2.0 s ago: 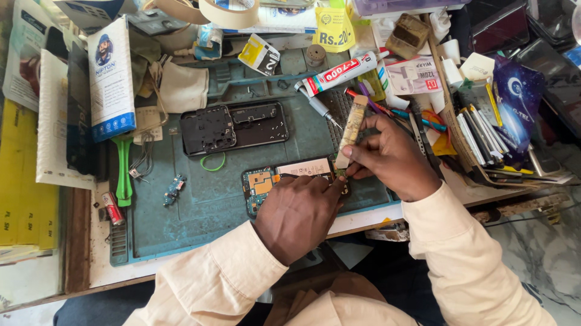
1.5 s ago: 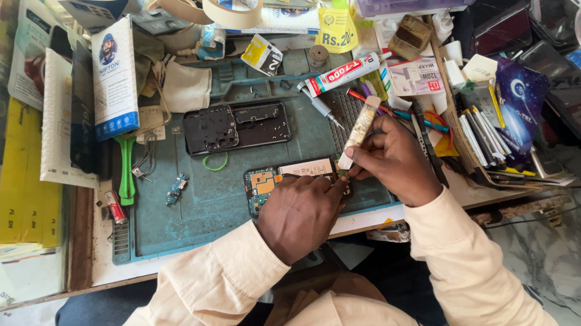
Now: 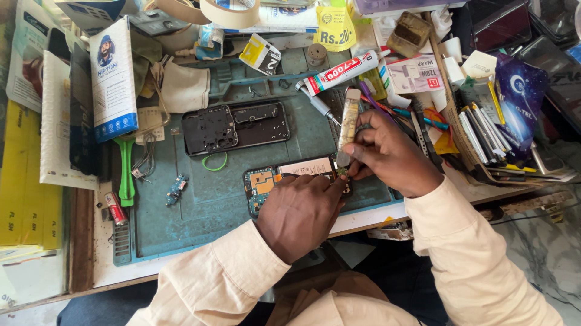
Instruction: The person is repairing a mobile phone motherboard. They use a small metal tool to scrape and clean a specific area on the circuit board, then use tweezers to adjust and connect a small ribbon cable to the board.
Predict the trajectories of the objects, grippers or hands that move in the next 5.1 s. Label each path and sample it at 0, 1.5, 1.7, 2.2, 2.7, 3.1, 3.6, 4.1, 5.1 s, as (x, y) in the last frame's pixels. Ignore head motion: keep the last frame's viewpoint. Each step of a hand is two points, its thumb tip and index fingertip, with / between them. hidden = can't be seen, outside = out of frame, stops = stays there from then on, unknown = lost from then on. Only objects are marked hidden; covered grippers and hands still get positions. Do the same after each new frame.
flat metal pry tool with taped handle: (348, 129) (370, 137) stops
silver tweezers: (419, 134) (419, 134) (419, 134) (419, 134) (419, 134) (419, 134) (419, 134) (419, 134) (491, 137)
small green circuit board: (342, 173) (341, 170) (344, 169) (366, 170) stops
left hand: (340, 204)/(341, 182) (331, 194)/(326, 177) (331, 192)/(324, 178) (331, 190)/(328, 161) (329, 191)/(324, 158) (328, 192)/(324, 155) (328, 193)/(329, 154) (329, 192)/(331, 153) (335, 207)/(335, 157)
right hand: (347, 149)/(350, 131) (344, 175)/(343, 158) (342, 170)/(342, 157) (366, 169)/(367, 156) (346, 177)/(347, 167) (389, 147)/(389, 138) (404, 117)/(402, 109) (437, 149)/(436, 137) (454, 137)/(465, 130)

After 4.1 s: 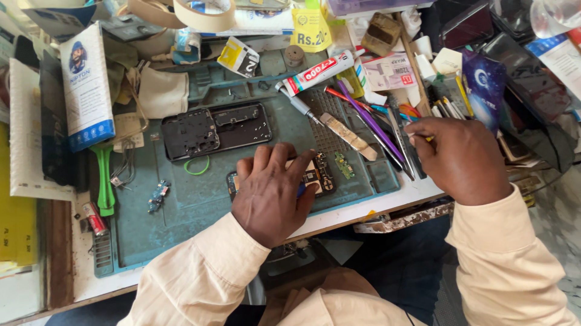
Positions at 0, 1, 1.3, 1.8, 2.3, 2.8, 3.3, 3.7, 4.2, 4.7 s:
silver tweezers: (400, 140) (450, 120) (382, 150) (372, 161) (367, 166) (369, 159) (394, 156) (364, 162) (360, 157) (359, 156)
left hand: (312, 190)/(312, 152) (319, 204)/(316, 155) stops
right hand: (411, 142)/(409, 131) (424, 130)/(434, 122) (366, 163)/(382, 139) (354, 173)/(365, 155) (349, 175)/(360, 160) (350, 170)/(364, 155) (387, 158)/(381, 154) (347, 170)/(354, 158) (347, 166)/(354, 151) (343, 168)/(347, 156)

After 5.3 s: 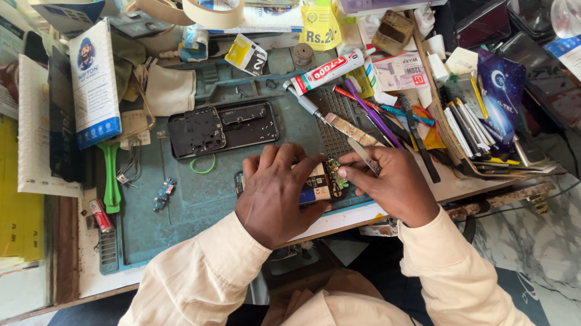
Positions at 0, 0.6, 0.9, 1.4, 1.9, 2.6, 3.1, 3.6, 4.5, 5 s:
silver tweezers: (365, 157) (358, 157) (355, 157) (350, 166) (348, 166) (347, 166) (348, 159) (347, 155) (371, 154) (365, 155)
right hand: (343, 172)/(341, 163) (339, 170)/(339, 161) (337, 168)/(337, 161) (337, 175)/(340, 159) (336, 175)/(339, 159) (340, 178)/(338, 162) (339, 176)/(342, 155) (339, 175)/(348, 153) (365, 164)/(369, 143) (363, 163)/(364, 154)

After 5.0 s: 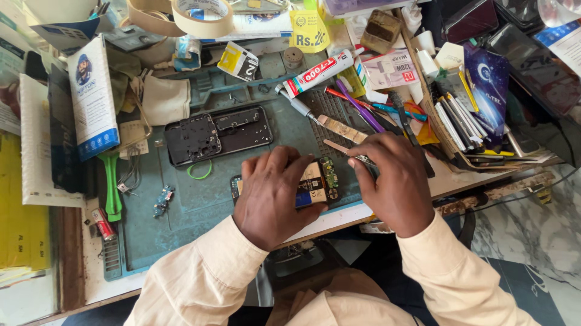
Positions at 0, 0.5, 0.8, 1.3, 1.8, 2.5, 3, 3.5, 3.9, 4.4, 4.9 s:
silver tweezers: (354, 153) (351, 184) stops
small green circuit board: (330, 177) (340, 171) (351, 159) (343, 115) (323, 121) (323, 127) (320, 126) (317, 127) (316, 127) (315, 128) (326, 131)
opened phone with exposed battery: (286, 187) (294, 185) (307, 179) (334, 153) (325, 155) (320, 159) (317, 159) (314, 159) (313, 159) (312, 160) (321, 162)
left hand: (319, 211)/(312, 156) (327, 213)/(322, 153) (338, 214)/(325, 143) (317, 134)/(326, 115) (310, 129)/(312, 116) (305, 130)/(305, 123) (301, 130)/(305, 120) (300, 131)/(303, 122) (297, 132)/(303, 122) (292, 131)/(305, 120) (307, 144)/(318, 121)
right hand: (354, 162)/(354, 152) (338, 177)/(336, 181) (352, 171)/(350, 170) (359, 123)/(356, 99) (341, 130)/(336, 104) (339, 134)/(336, 110) (336, 133)/(329, 109) (330, 135)/(326, 110) (331, 132)/(327, 109) (333, 134)/(328, 111) (351, 137)/(336, 112)

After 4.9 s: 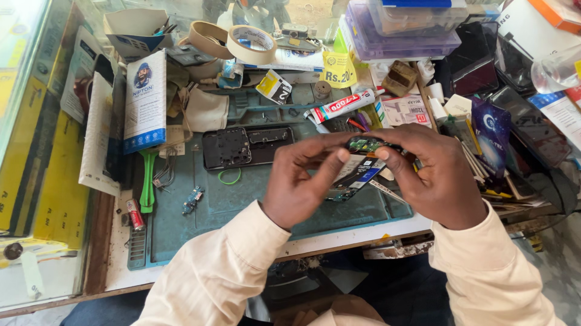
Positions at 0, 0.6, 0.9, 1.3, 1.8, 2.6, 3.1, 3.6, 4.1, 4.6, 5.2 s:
small green circuit board: (365, 144) (372, 145) (370, 146) (368, 145) (370, 144) (371, 149) (375, 155) (380, 159) (374, 147) (365, 142) (364, 143)
opened phone with exposed battery: (358, 169) (360, 169) (360, 170) (360, 170) (360, 167) (363, 173) (364, 174) (370, 175) (368, 168) (360, 168) (359, 168)
left hand: (346, 154)/(357, 137) (351, 165)/(357, 134) (351, 167)/(356, 135) (347, 150)/(354, 135) (348, 143)/(352, 136) (354, 149)/(354, 141) (355, 153)/(360, 141) (357, 162)/(358, 147) (357, 153)/(369, 128) (355, 154)/(365, 135) (352, 154)/(362, 136)
right hand: (382, 153)/(371, 132) (386, 155)/(392, 136) (386, 154)/(395, 142) (388, 153)/(394, 143) (386, 151)/(392, 139) (382, 157)/(383, 140) (381, 162)/(381, 144) (382, 168)/(383, 148) (383, 156)/(382, 139) (379, 150)/(378, 134) (376, 151)/(376, 136)

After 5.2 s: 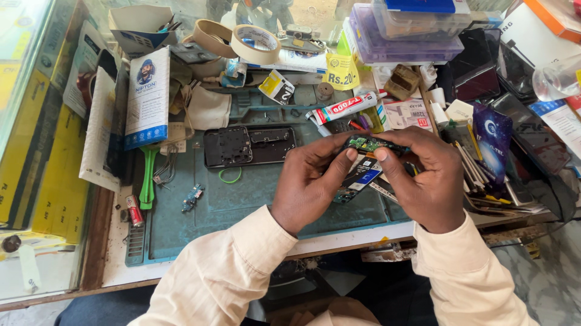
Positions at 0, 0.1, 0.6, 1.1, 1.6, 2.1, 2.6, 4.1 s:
left hand: (354, 155)/(365, 137) (354, 154)/(365, 135) (355, 158)/(361, 140) (356, 154)/(359, 139) (356, 152)/(357, 142) (356, 149)/(353, 139) stops

